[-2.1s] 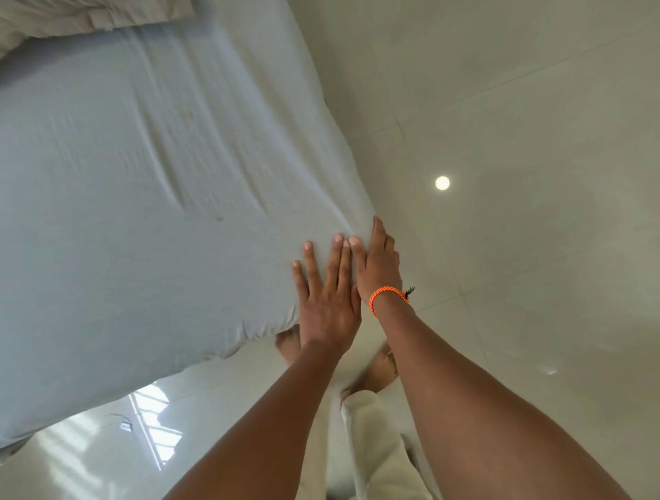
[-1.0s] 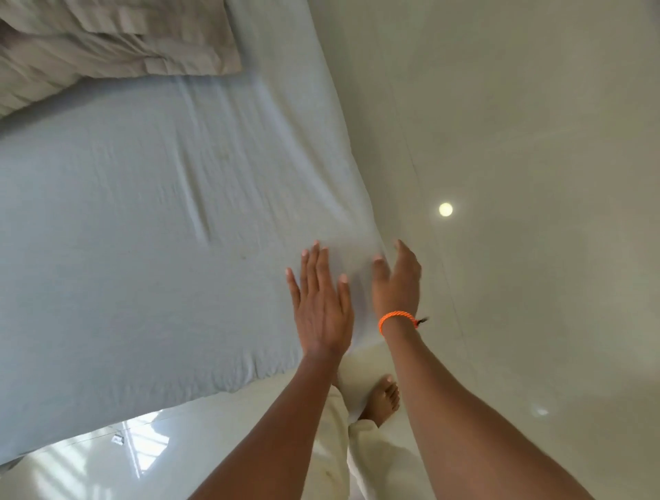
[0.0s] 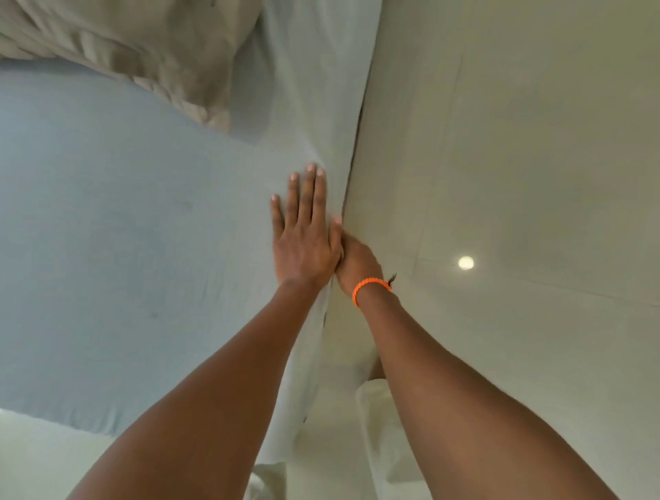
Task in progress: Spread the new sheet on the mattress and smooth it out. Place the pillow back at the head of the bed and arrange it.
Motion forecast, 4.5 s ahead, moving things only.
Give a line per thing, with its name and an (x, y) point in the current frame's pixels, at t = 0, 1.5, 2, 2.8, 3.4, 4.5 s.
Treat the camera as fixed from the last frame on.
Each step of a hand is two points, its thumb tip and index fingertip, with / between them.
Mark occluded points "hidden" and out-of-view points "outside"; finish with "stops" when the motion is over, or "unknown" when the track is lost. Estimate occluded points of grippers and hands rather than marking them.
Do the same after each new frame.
light blue-grey bed sheet: (165, 227) (207, 287) (206, 280) (173, 280) (148, 174) (148, 174)
plump beige pillow: (155, 31) (155, 31) (155, 31) (155, 31) (155, 31) outside
wrinkled beige pillow: (26, 46) (26, 46) (26, 46) (26, 46) (26, 46) outside
left hand: (330, 216)/(318, 177) (319, 352)/(314, 346) (312, 358)/(303, 347) (331, 355)/(332, 343) (134, 233)/(155, 208) outside
right hand: (327, 235)/(327, 221) (318, 358)/(312, 359) (317, 379)/(313, 368) unknown

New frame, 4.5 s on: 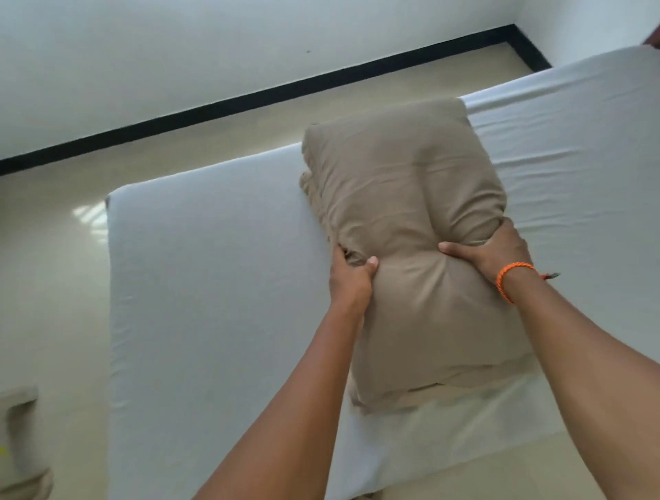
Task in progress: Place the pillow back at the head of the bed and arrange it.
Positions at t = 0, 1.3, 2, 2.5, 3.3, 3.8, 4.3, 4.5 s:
light blue-grey bed sheet: (309, 278) (309, 278) (309, 278) (309, 278) (309, 278) (309, 278) (446, 253) (455, 252)
plump beige pillow: (423, 242) (404, 268) (416, 251) (352, 248) (188, 323) (215, 318) (215, 318) hidden
wrinkled beige pillow: (423, 392) (300, 390) stops
left hand: (377, 258)/(352, 237) (259, 328)/(251, 308) (372, 256)/(340, 261) (299, 235)/(273, 247) (196, 329)/(169, 304) (397, 354)/(395, 336) (545, 380)/(531, 346) (626, 400)/(609, 363)
right hand: (438, 245)/(494, 224) (313, 295)/(316, 281) (425, 242)/(468, 219) (369, 211)/(399, 202) (229, 314)/(262, 261) (393, 346)/(391, 330) (546, 370)/(550, 338) (618, 395)/(630, 361)

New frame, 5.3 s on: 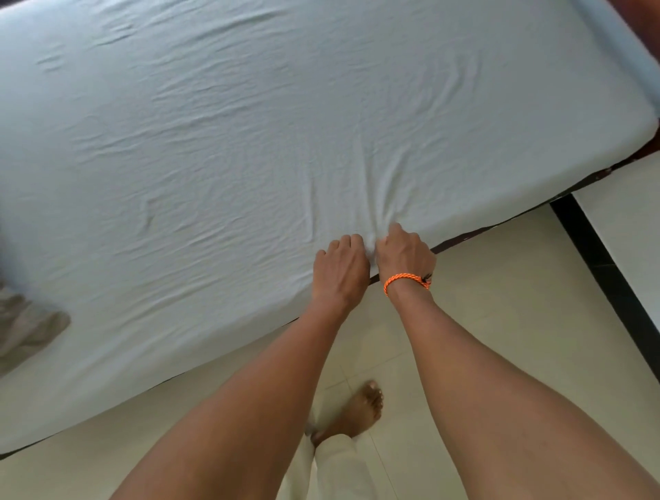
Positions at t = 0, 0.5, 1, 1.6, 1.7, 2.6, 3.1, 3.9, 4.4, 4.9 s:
light blue-grey bed sheet: (278, 155) (295, 149) (289, 153) (307, 112) (320, 106) (417, 74) (403, 82) (486, 79) (478, 94) (434, 134)
left hand: (358, 251)/(355, 255) (375, 260)/(377, 264) (369, 266)/(375, 278) (422, 219)/(428, 220) (443, 205)/(447, 200) (520, 200)/(523, 200) (533, 221)/(519, 208) (602, 153)/(613, 148) (615, 168)/(614, 165) (508, 214)/(508, 207)
right hand: (393, 236)/(395, 242) (408, 246)/(409, 255) (398, 245)/(397, 267) (478, 205)/(470, 221) (492, 184)/(490, 194) (575, 173)/(579, 192) (551, 203)/(547, 193) (642, 141)/(647, 155) (636, 151)/(629, 159) (562, 188)/(548, 185)

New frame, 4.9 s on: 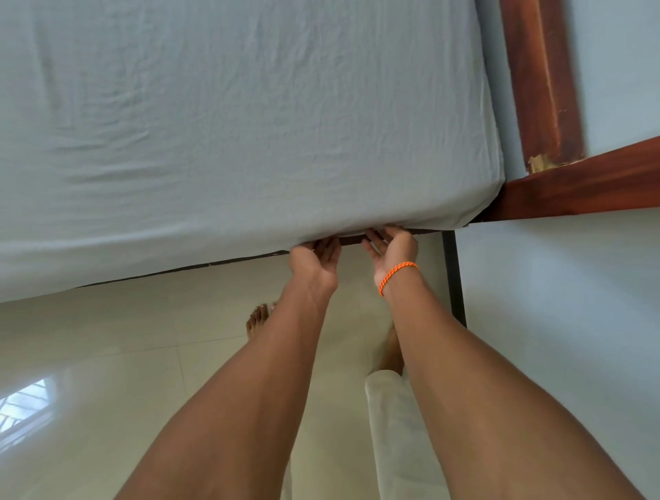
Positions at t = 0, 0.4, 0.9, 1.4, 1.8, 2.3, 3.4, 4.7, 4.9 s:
light blue-grey bed sheet: (227, 124) (223, 121) (200, 129) (194, 139) (176, 132) (134, 144) (139, 144) (72, 155) (71, 148)
left hand: (316, 243)/(325, 233) (294, 227)/(306, 207) (221, 258)/(228, 245) (191, 249)/(208, 227) (188, 269)/(197, 259) (90, 281)/(100, 278) (19, 289)/(57, 267) outside outside
right hand: (382, 231)/(379, 221) (394, 212)/(377, 209) (323, 236)/(308, 229) (311, 228)/(298, 219) (257, 257)/(249, 251) (149, 272)/(140, 268) (161, 255)/(139, 254) (30, 273)/(27, 272) (29, 283)/(23, 277)

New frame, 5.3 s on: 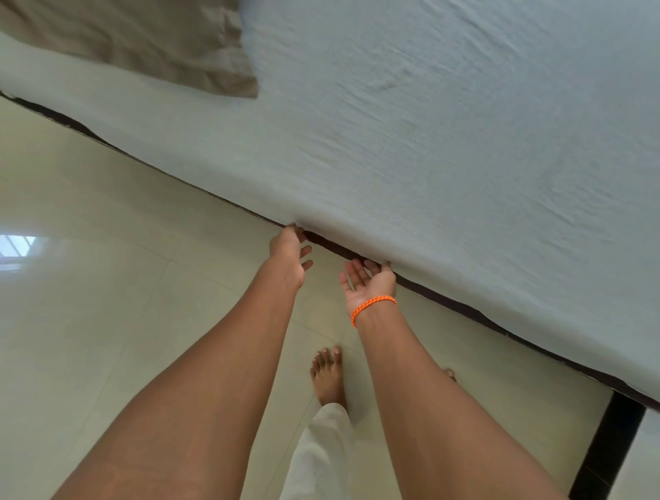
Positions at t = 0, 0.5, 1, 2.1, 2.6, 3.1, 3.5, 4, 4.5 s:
light blue-grey bed sheet: (412, 134) (403, 115) (407, 121) (430, 95) stops
left hand: (296, 228)/(308, 228) (199, 167)/(223, 172) (182, 154)/(219, 155) outside outside outside outside outside outside
right hand: (379, 260)/(360, 259) (299, 215)/(278, 209) (293, 206)/(276, 192) outside outside outside outside outside outside

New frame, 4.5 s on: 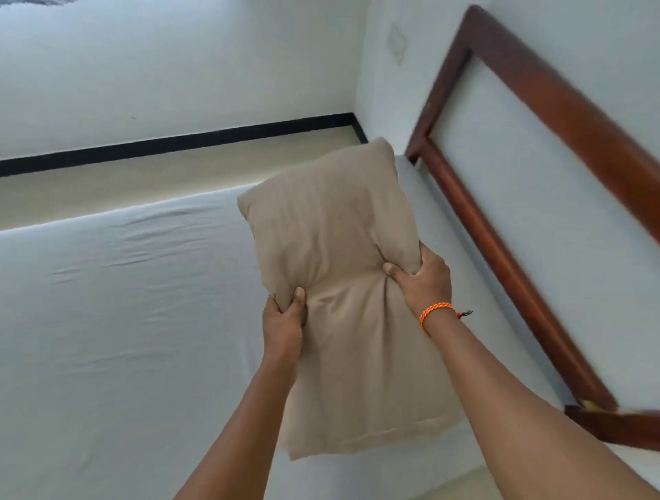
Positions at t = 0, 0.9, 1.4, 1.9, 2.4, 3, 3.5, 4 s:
light blue-grey bed sheet: (175, 340) (175, 340) (168, 355) (164, 349) (210, 344) stops
plump beige pillow: (345, 299) (457, 261) stops
left hand: (303, 290)/(295, 286) (329, 296)/(322, 291) (155, 412)/(140, 383) outside outside outside outside outside
right hand: (384, 267)/(399, 246) (365, 302)/(363, 281) (177, 392)/(205, 358) outside outside outside outside (64, 349)/(111, 324)

